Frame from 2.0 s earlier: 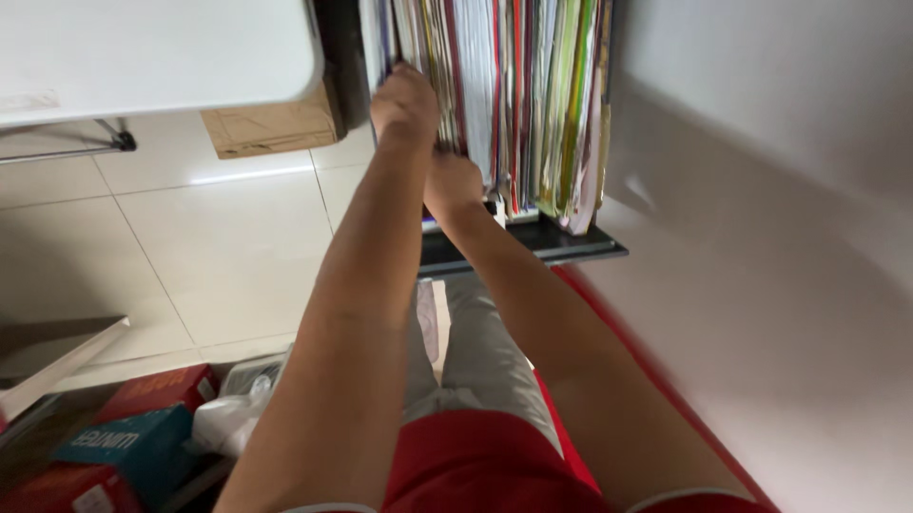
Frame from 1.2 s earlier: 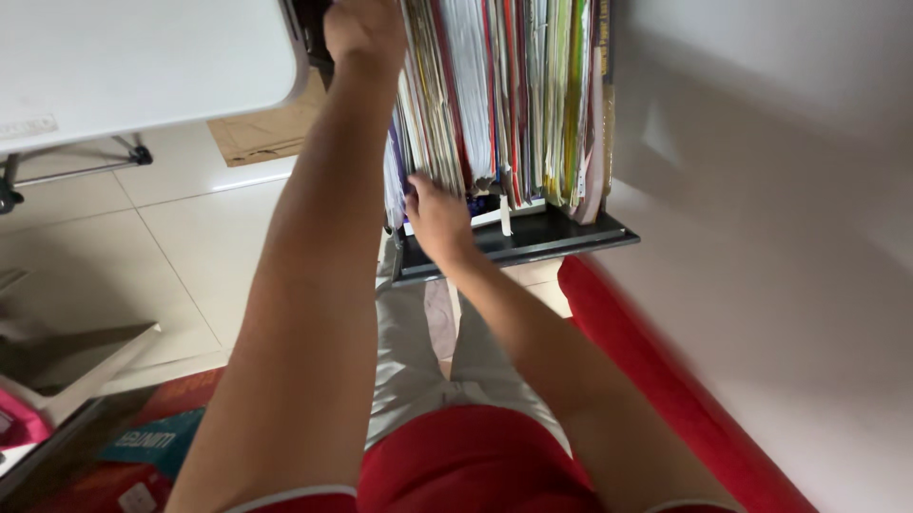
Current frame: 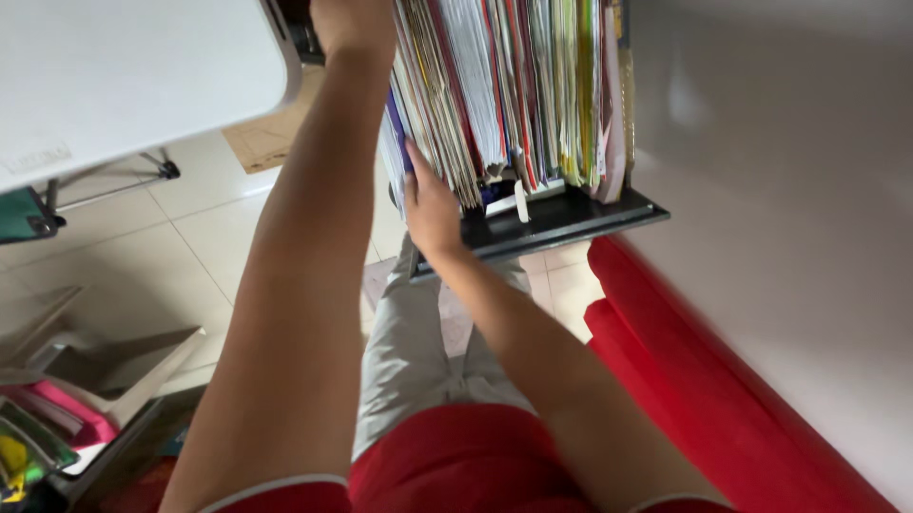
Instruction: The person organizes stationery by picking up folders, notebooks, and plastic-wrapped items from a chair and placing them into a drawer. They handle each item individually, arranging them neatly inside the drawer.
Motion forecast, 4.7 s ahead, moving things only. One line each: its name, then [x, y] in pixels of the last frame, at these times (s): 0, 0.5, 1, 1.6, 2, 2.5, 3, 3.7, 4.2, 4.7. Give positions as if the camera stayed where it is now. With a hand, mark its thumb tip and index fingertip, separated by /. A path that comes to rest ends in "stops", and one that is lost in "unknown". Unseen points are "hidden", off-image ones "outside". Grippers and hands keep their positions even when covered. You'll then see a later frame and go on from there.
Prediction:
purple and white document folders: [395, 114] [375, 100] [372, 101] [371, 104] [380, 105] [381, 103] [378, 110] [381, 105] [375, 104] [389, 106]
left hand: [367, 10]/[368, 6] [393, 125]/[382, 82] [374, 124]/[375, 76] [376, 131]/[371, 83] [371, 98]/[337, 42] [369, 103]/[343, 47] [375, 91]/[350, 52] [376, 95]/[346, 55] [377, 98]/[344, 59] [381, 92]/[350, 54]
right hand: [408, 178]/[412, 141] [419, 138]/[406, 107] [398, 106]/[409, 103] [414, 96]/[421, 105] [407, 119]/[415, 125] [416, 102]/[425, 88] [383, 21]/[385, 30] outside outside outside

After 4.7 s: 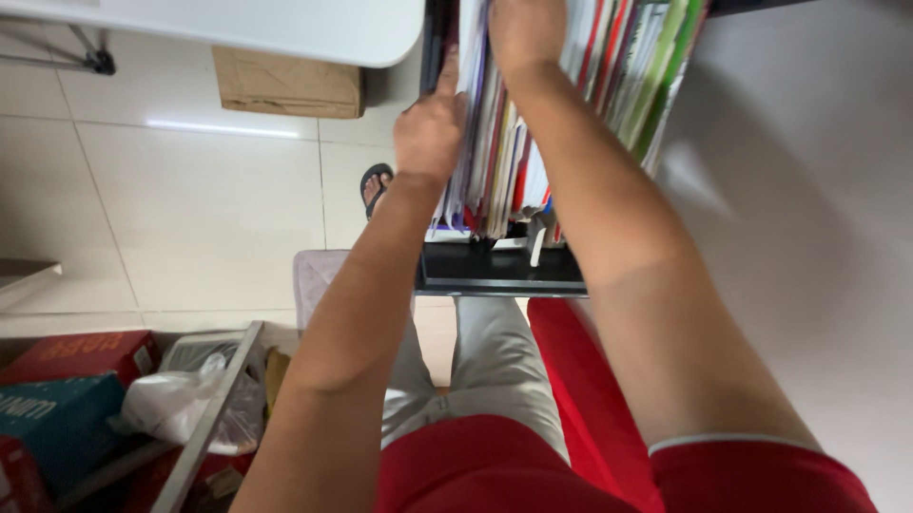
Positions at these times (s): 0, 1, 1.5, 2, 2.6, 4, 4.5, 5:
brown notebook with red and black label: hidden hidden hidden hidden hidden [540, 180] [596, 161] [640, 170]
purple and white document folders: [465, 111] [457, 115] [456, 104] [458, 103] [461, 110] [467, 105] [493, 83] [485, 87]
left hand: [463, 94]/[450, 46] [455, 98]/[445, 56] [451, 105]/[437, 58] [455, 114]/[444, 68] [456, 116]/[445, 68] [450, 93]/[456, 43] [558, 179]/[530, 101] [483, 99]/[469, 39]
right hand: outside/[507, 2] [501, 7]/outside outside [505, 12]/outside [507, 13]/outside [580, 216]/[580, 197] [658, 195]/[625, 172] [622, 232]/[617, 235]

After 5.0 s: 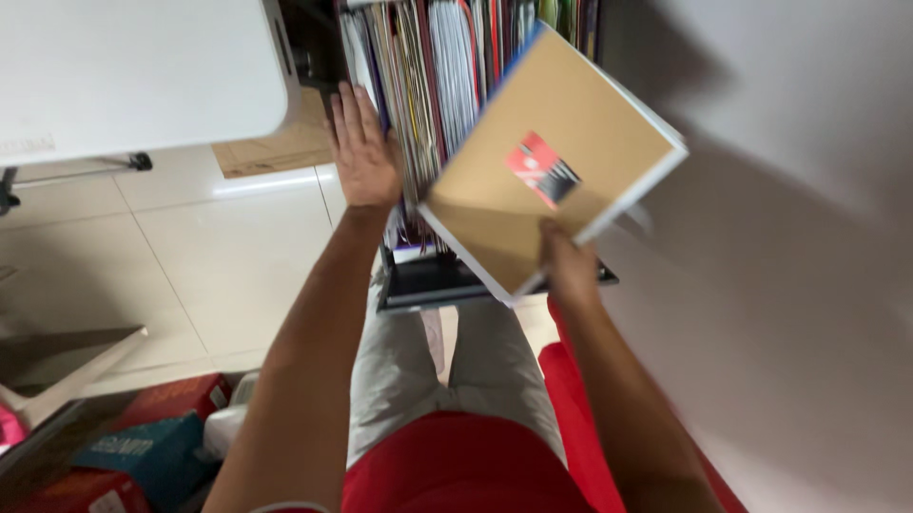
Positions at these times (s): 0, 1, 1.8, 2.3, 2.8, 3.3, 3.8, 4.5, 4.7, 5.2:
brown notebook with red and black label: [553, 160] [717, 259] [807, 241] [826, 236] [700, 210] [538, 160] [500, 165] [477, 197] stops
dark metal drawer full of files: [478, 160] [478, 160] [478, 160] [478, 160] [478, 160] [478, 160] [478, 160] [486, 176] stops
purple and white document folders: [377, 121] [382, 148] stops
left hand: [391, 129]/[354, 83] [524, 216]/[527, 167] [547, 220]/[521, 184] [563, 236]/[516, 209] [561, 255]/[544, 218] [481, 270]/[482, 243] [422, 202]/[393, 164] [447, 314]/[438, 278] [444, 314]/[442, 286] [441, 310]/[437, 303]
right hand: [550, 224]/[547, 227] [655, 287]/[649, 281] [689, 270]/[689, 258] [685, 267]/[682, 260] [601, 199]/[612, 176] [520, 150]/[529, 117] [523, 133]/[524, 102] [515, 307]/[519, 303] [513, 309]/[521, 306] [530, 289]/[517, 289]

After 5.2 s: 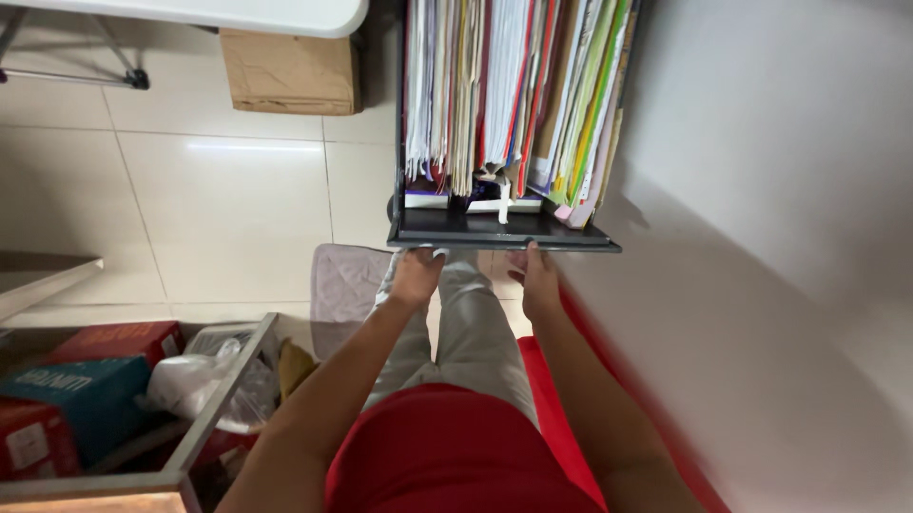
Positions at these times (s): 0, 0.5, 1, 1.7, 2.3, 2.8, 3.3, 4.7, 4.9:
dark metal drawer full of files: [511, 131] [522, 82] [527, 32] outside outside outside outside hidden hidden
left hand: [445, 254]/[440, 248] [452, 193]/[449, 190] [477, 113]/[453, 94] [488, 12]/outside [492, 19]/outside [407, 322]/[411, 273] [231, 358]/[232, 296] outside outside
right hand: [534, 245]/[520, 246] [552, 176]/[531, 184] [571, 91]/[547, 106] [553, 25]/[556, 10] [557, 1]/outside [454, 283]/[426, 259] [289, 307]/[263, 271] outside outside

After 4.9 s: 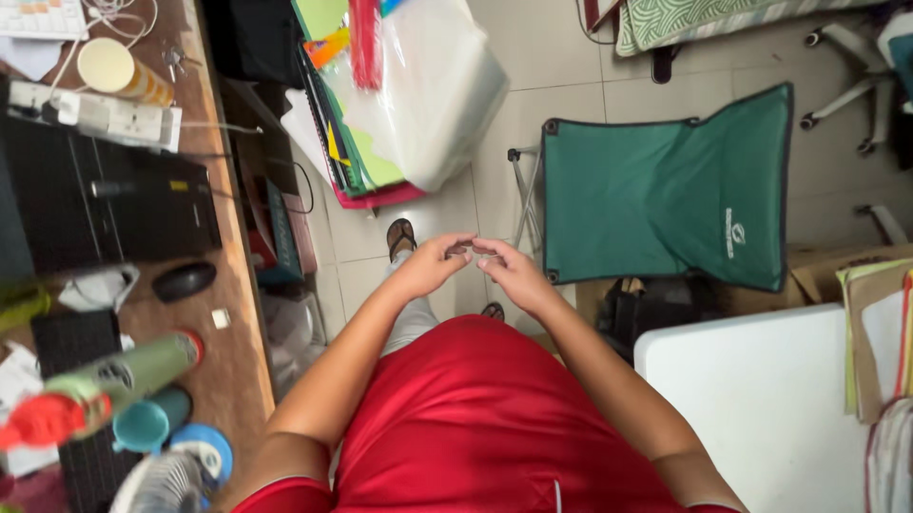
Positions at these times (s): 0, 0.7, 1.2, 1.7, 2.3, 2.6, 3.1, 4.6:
red folded umbrella: [365, 40] [363, 21] [352, 30] [359, 48] [363, 51] [362, 50] [362, 57] hidden
clear plastic cover packs with rainbow strip: [431, 88] [431, 88] [431, 88] [428, 99] [432, 100] [424, 94] [436, 101] [575, 392]
left hand: [467, 258]/[472, 237] [388, 68]/[344, 36] [361, 65]/[354, 52] [370, 91]/[356, 71] [372, 93]/[360, 73] [372, 93]/[359, 70] [370, 102]/[358, 79] [584, 433]/[609, 414]
right hand: [481, 263]/[473, 243] [431, 137]/[428, 127] [450, 142]/[449, 136] [455, 70]/[479, 46] [451, 74]/[494, 48] [458, 73]/[474, 35] [482, 83]/[496, 80] [671, 498]/[699, 493]

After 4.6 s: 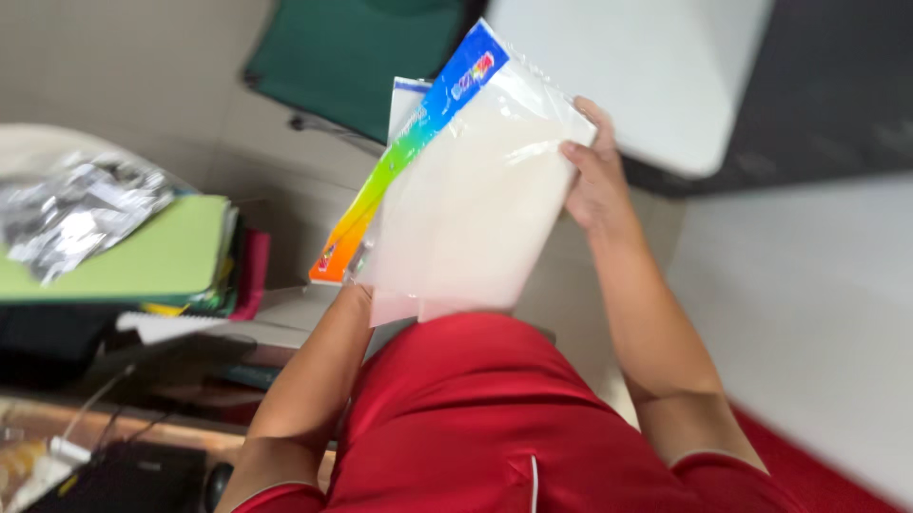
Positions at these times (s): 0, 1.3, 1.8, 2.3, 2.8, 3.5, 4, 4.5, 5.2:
red folded umbrella: hidden [784, 265] [753, 280] [757, 248] [700, 275] [652, 246] [622, 239] [617, 255] [628, 298]
clear plastic cover packs with rainbow strip: [464, 192] [783, 320] [802, 302] [789, 276] [723, 285] [646, 262] [629, 239] [616, 254] [626, 300]
empty dark metal drawer: hidden [690, 181] [690, 181] [690, 181] [690, 181] [690, 181] [670, 183] [670, 197] [676, 217]
left hand: [436, 220]/[445, 182] [754, 301]/[743, 304] [766, 297]/[759, 279] [771, 283]/[746, 254] [727, 298]/[710, 285] [672, 259]/[662, 246] [641, 248]/[634, 239] [633, 262]/[625, 253] [649, 309]/[637, 297]
right hand: [563, 155]/[575, 122] [821, 369]/[805, 347] [852, 338]/[826, 319] [824, 301]/[812, 290] [772, 284]/[741, 276] [660, 236]/[643, 248] [658, 191]/[655, 187] [653, 224]/[649, 221] [668, 249]/[648, 259]

